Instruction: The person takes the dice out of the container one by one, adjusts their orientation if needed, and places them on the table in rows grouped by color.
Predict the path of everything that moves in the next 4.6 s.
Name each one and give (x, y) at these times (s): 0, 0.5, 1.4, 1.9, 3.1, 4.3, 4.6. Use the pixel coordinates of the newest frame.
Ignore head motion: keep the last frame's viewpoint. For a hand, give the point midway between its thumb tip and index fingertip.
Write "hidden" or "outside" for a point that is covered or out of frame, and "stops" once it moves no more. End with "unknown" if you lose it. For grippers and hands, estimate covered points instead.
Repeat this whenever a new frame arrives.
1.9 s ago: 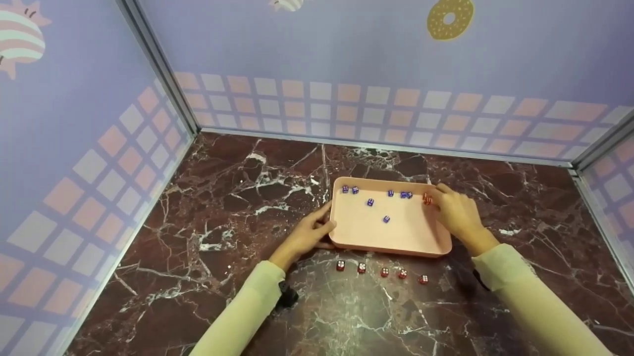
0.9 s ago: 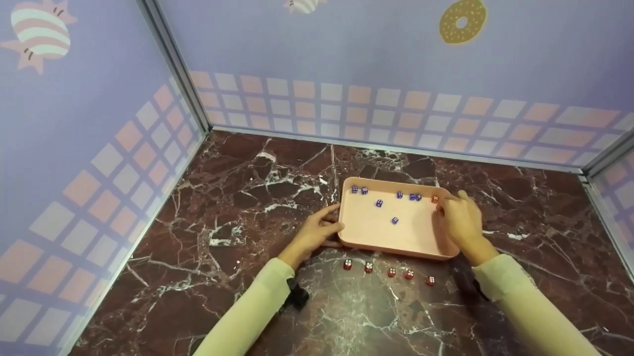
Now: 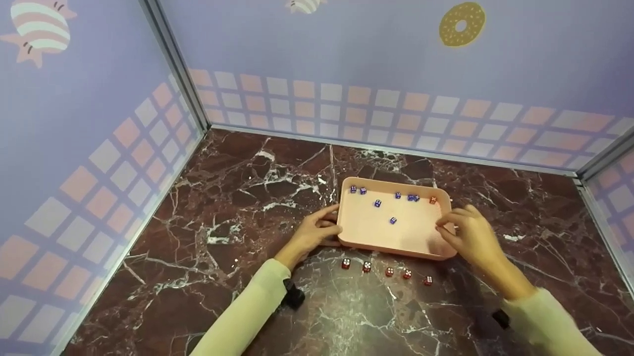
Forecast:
red die: (437, 227) (455, 280) (447, 285) stops
red die: (433, 200) (433, 200) (433, 200) (433, 200) (432, 207) (454, 234) (470, 255)
right hand: (435, 223) (451, 278) (446, 255) (439, 205) (428, 205) (449, 232) (463, 252)

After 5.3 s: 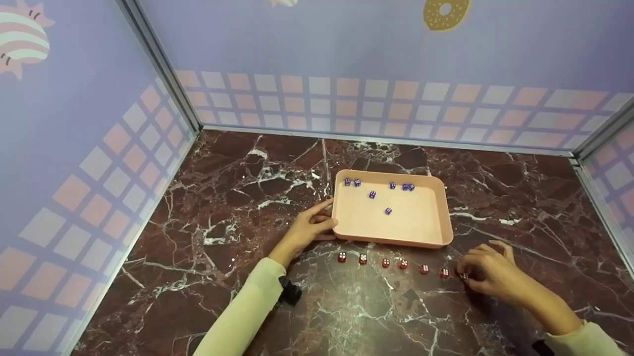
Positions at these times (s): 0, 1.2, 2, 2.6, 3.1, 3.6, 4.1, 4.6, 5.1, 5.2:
blue die: (372, 195) (372, 195) (372, 195) hidden hidden (355, 230) (347, 252) (339, 274) stops
right hand: (461, 277) (412, 212) (367, 188) (369, 196) (364, 213) (350, 225) (336, 269) (333, 273) (349, 230) (362, 217)

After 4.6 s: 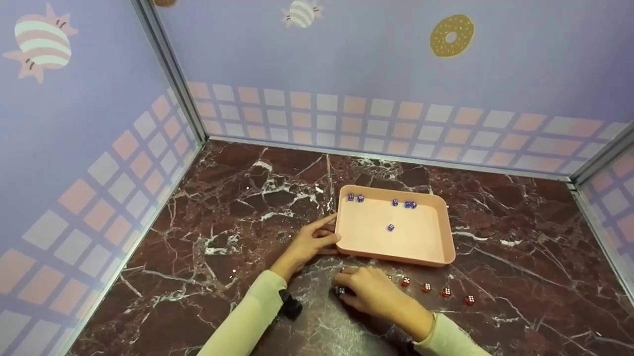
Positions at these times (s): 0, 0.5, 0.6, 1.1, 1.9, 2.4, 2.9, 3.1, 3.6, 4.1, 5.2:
blue die: (361, 198) (361, 198) (361, 198) (361, 198) (363, 202) (366, 221) (365, 230) (365, 227) (375, 260) (364, 294) (364, 294)
right hand: (336, 289) (353, 245) (366, 232) (370, 208) (357, 199) (366, 218) (365, 227) (363, 227) (372, 258) (361, 291) (361, 241)

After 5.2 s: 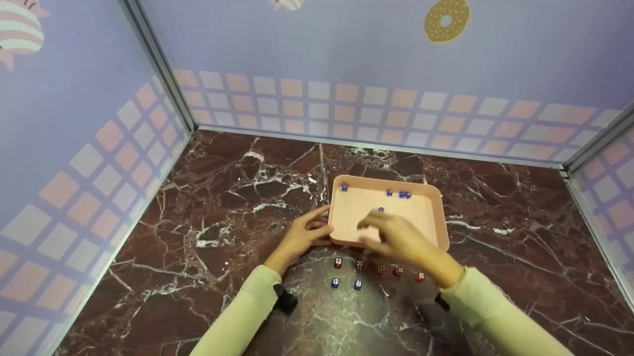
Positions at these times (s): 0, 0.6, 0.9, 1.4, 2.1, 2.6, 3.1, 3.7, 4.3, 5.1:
blue die: (345, 187) (345, 187) (345, 187) (345, 188) (357, 201) (368, 213) hidden hidden (383, 290) (383, 290)
right hand: (355, 232) (343, 187) (340, 185) (342, 187) (356, 204) (363, 212) (383, 261) (379, 285) (376, 274) (377, 211)

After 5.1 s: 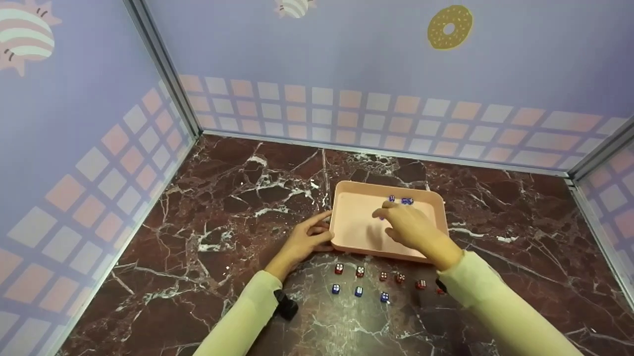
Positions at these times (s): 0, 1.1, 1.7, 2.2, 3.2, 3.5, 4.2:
blue die: hidden hidden (411, 254) (409, 271) (405, 305) stops
right hand: (379, 218) (393, 234) (405, 253) (400, 292) (394, 270) (409, 218) (414, 199)

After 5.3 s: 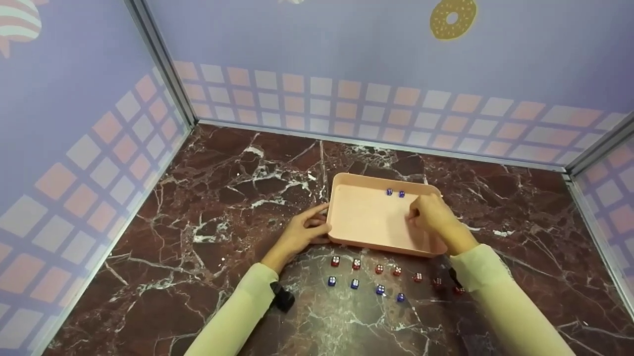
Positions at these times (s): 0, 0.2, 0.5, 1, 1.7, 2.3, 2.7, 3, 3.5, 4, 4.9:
blue die: (401, 194) (401, 194) (401, 194) (401, 194) (401, 194) (401, 194) (401, 194) (401, 194) (401, 194) (401, 194) (404, 212)
right hand: (411, 215) (412, 217) (410, 219) (417, 257) (413, 298) (411, 297) (409, 267) (405, 227) (405, 195) (399, 192) (404, 212)

